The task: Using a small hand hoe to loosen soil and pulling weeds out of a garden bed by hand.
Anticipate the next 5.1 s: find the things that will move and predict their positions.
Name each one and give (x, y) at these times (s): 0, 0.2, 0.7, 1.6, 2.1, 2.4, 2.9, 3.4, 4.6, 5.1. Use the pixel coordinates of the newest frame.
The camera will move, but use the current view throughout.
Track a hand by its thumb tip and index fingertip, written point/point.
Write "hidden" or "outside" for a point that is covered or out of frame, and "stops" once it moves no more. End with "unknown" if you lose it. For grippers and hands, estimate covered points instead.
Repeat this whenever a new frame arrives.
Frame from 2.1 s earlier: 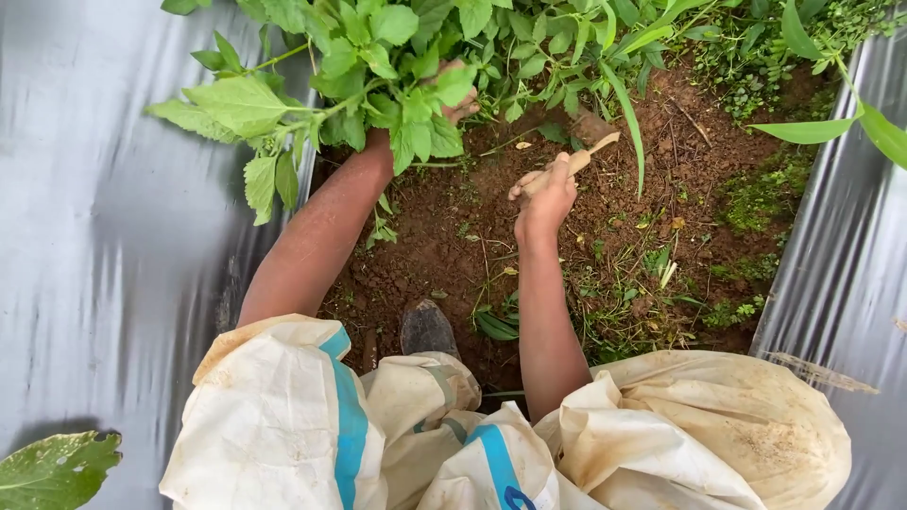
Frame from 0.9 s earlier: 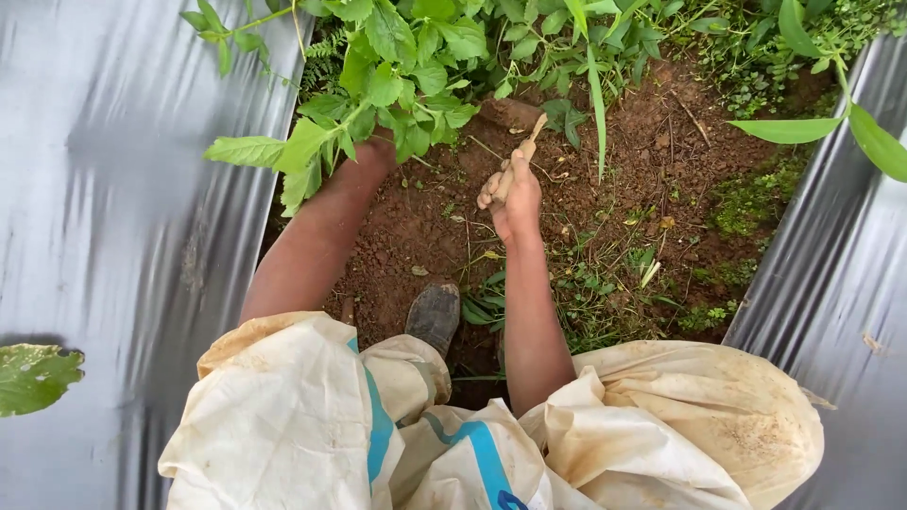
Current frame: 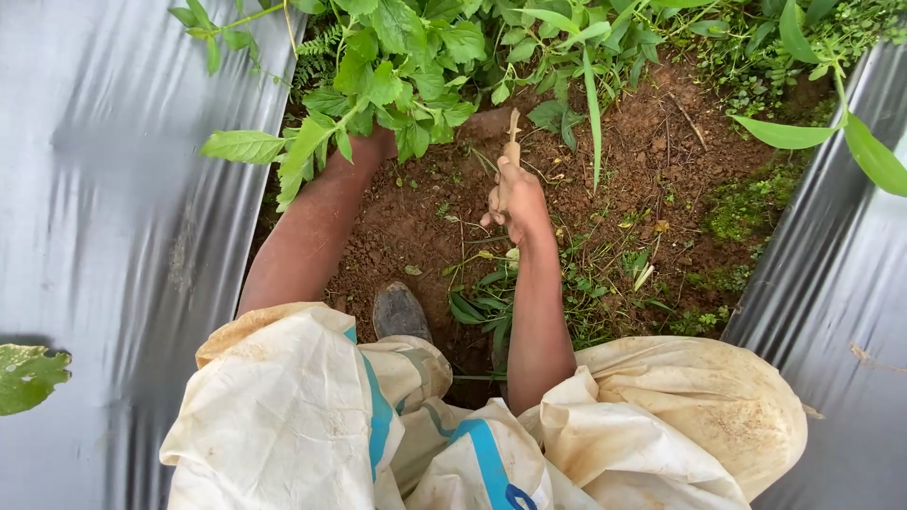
small hand hoe with wooden handle: (512, 147) (498, 158) (577, 138) (588, 144) (575, 142) (590, 136) (559, 148) (559, 143) (538, 145) (546, 148)
left hand: (393, 169)/(413, 147) (392, 168)/(419, 151) (452, 127)/(493, 122) (498, 283)/(539, 280) (518, 130)/(531, 113) (522, 227)/(552, 226) (477, 135)/(536, 122) (487, 165)/(529, 129) (497, 149)/(518, 131) (494, 166)/(521, 145)
right hand: (501, 158)/(494, 177) (501, 160)/(495, 181) (568, 152)/(557, 175) (578, 161)/(564, 184) (563, 162)/(553, 187) (572, 158)/(556, 183) (547, 166)/(541, 193) (547, 160)/(538, 182) (533, 161)/(525, 183) (539, 163)/(529, 185)

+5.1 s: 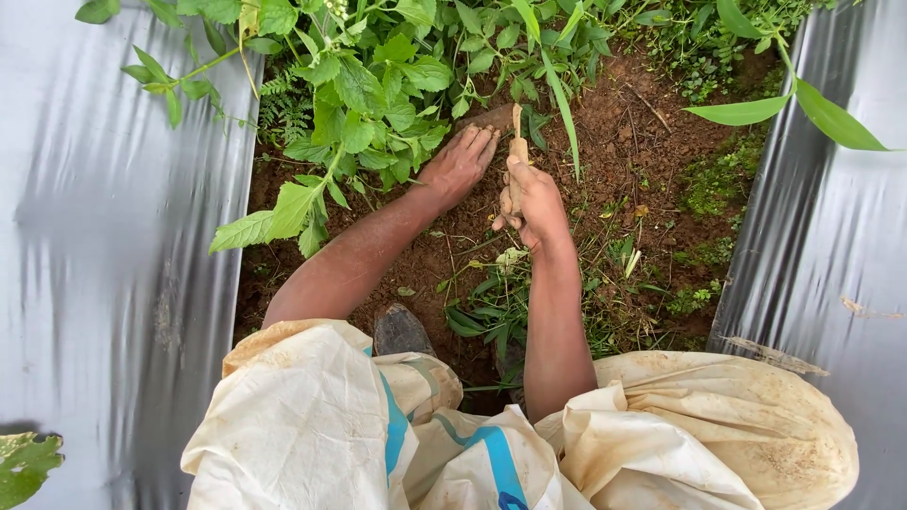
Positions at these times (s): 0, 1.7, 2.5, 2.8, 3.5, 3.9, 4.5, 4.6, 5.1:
small hand hoe with wooden handle: (519, 140) (530, 142) (510, 141) (528, 119) (396, 117) (409, 116) (435, 107) (460, 104) (457, 103)
bunch of tall leafy weeds: (351, 111) (269, 115) (268, 190) (322, 218) (361, 216) stops
left hand: (470, 168)/(493, 144) (396, 116)/(392, 71) (352, 185)/(331, 136) (361, 198)/(328, 174) (373, 196)/(366, 190) (375, 191)/(361, 191) stops
right hand: (514, 156)/(508, 179) (518, 160)/(508, 172) (496, 156)/(494, 179) (508, 140)/(494, 163) (402, 143)/(411, 164) (411, 146)/(415, 157) (407, 132)/(414, 150) (406, 124)/(414, 141) (408, 130)/(414, 142)

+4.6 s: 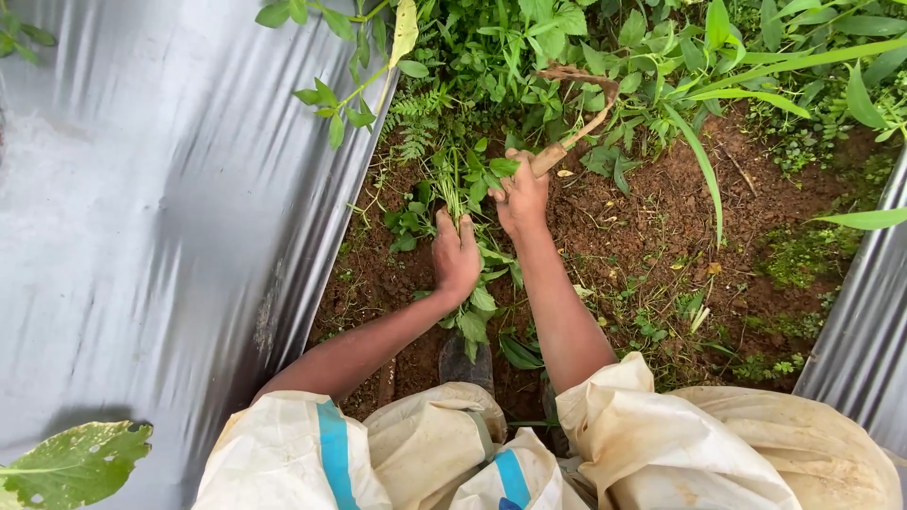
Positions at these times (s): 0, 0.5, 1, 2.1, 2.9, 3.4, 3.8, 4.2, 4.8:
small hand hoe with wooden handle: (563, 146) (556, 143) (495, 147) (509, 152) (502, 161) (498, 154) (482, 160) (490, 168) (490, 166)
bunch of tall leafy weeds: (463, 244) (461, 243) (465, 241) (474, 252) (480, 256) (483, 262) (483, 260) (479, 252) (455, 251)
left hand: (467, 219)/(444, 211) (468, 219)/(448, 210) (473, 218)/(449, 208) (484, 226)/(453, 212) (489, 234)/(462, 219) (486, 228)/(459, 220) (451, 212)/(463, 216) (413, 199)/(460, 213) (375, 188)/(434, 202)
right hand: (503, 156)/(508, 173) (501, 161)/(505, 174) (499, 167)/(499, 178) (499, 187)/(499, 193) (503, 196)/(500, 204) (487, 183)/(495, 202) (486, 190)/(493, 207) (489, 195)/(493, 205) (493, 196)/(495, 196)

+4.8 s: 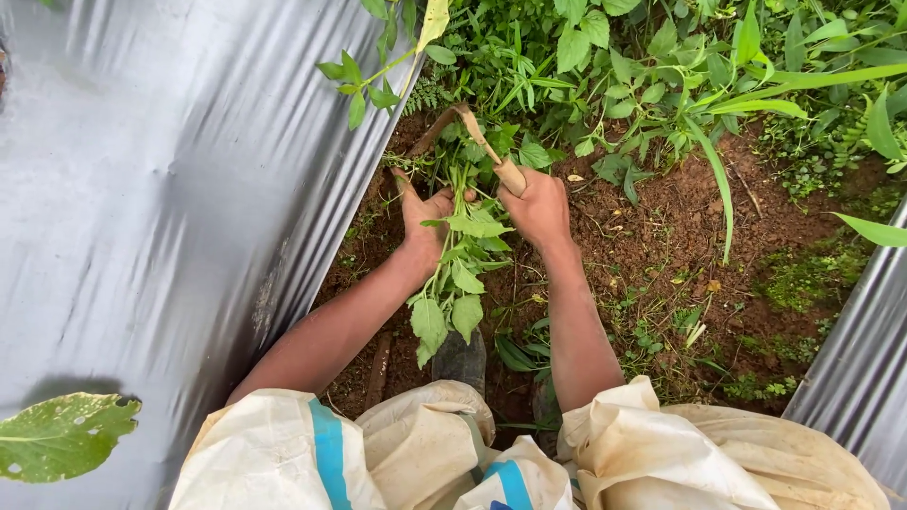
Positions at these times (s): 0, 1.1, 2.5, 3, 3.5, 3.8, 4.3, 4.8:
small hand hoe with wooden handle: (500, 164) (601, 175) (570, 147) (549, 156) (525, 157) (508, 152) (508, 155) (497, 160)
bunch of tall leafy weeds: (458, 248) (454, 251) (466, 257) (468, 260) (470, 263) (480, 254) (486, 251) (487, 256)
left hand: (382, 177)/(441, 196) (438, 174)/(457, 190) (469, 208)/(472, 234) (469, 205)/(473, 231) (470, 206)/(476, 224) (483, 205)/(482, 219) (497, 209)/(483, 216) (495, 211)/(480, 215)
right hand: (501, 195)/(502, 196) (568, 181)/(574, 212) (546, 162)/(526, 187) (511, 170)/(513, 195) (502, 167)/(507, 184) (512, 176)/(517, 176) (518, 179)/(524, 188) (509, 178)/(513, 180)

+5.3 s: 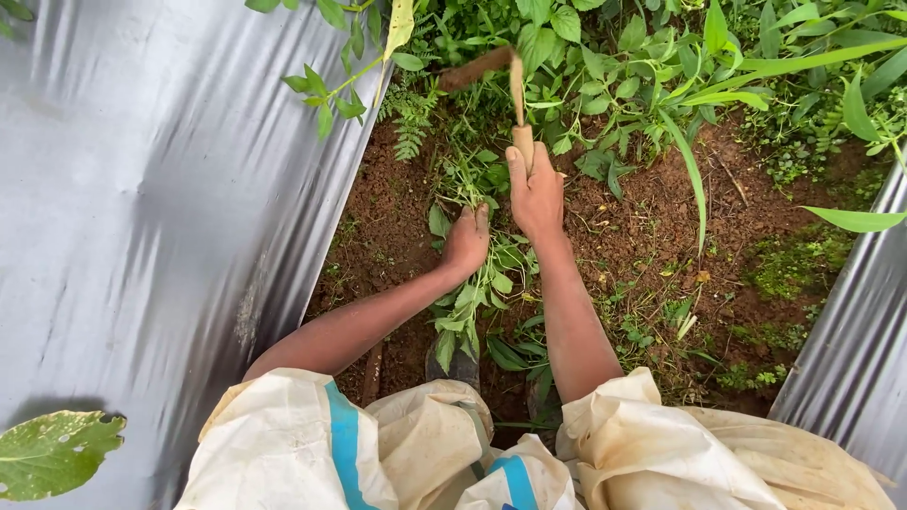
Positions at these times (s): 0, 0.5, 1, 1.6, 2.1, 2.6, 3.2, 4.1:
small hand hoe with wooden handle: (522, 127) (529, 142) (514, 140) (505, 144) (552, 136) (509, 140) (583, 126) (733, 178)
bunch of tall leafy weeds: (482, 258) (481, 267) (486, 270) (487, 273) (489, 272) (494, 275) (518, 326) (711, 355)
left hand: (489, 207)/(474, 214) (477, 210)/(462, 219) (468, 209)/(470, 220) (465, 214)/(473, 223) (460, 217)/(472, 227) (465, 221)/(476, 233) (519, 291)/(522, 308) (642, 234)/(624, 227)
right hand: (513, 154)/(516, 175) (517, 164)/(514, 162) (510, 158)/(500, 174) (512, 154)/(500, 169) (514, 153)/(501, 168) (502, 162)/(495, 179) (561, 152)/(546, 165) (703, 230)/(664, 229)

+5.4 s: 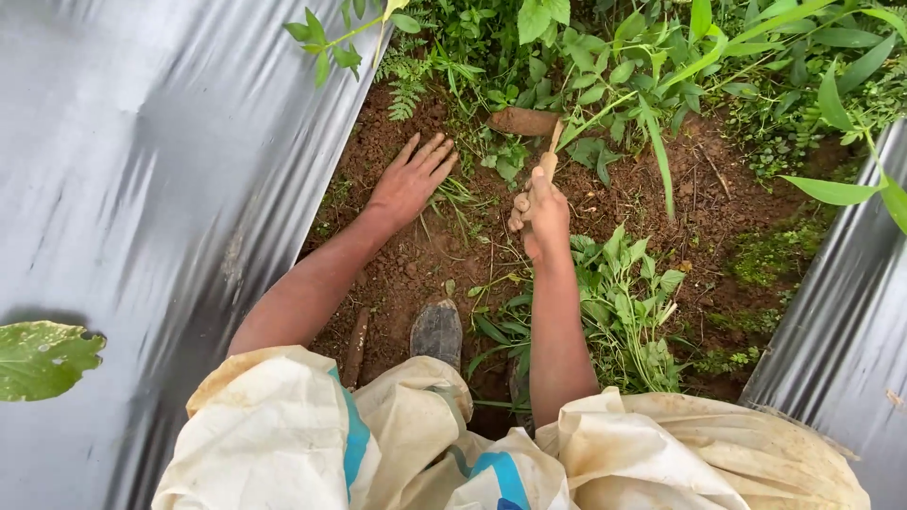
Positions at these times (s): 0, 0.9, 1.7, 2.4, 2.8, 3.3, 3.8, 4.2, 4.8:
small hand hoe with wooden handle: (550, 154) (612, 155) (585, 166) (588, 168) (584, 167) stops
small tuft of thin grass: (453, 195) (541, 254) hidden hidden hidden hidden hidden hidden hidden
left hand: (439, 202)/(455, 156) (506, 237)/(526, 228) (449, 140)/(473, 131) (504, 236)/(518, 235) (446, 132)/(471, 112) (438, 121)/(441, 118) (487, 227)/(500, 227) (458, 159)/(485, 136) (440, 135)/(458, 137)
right hand: (540, 170)/(526, 186) (598, 165)/(578, 178) (574, 176)/(561, 189) (578, 178)/(564, 192) (573, 179)/(561, 194) (568, 182)/(559, 196) stops

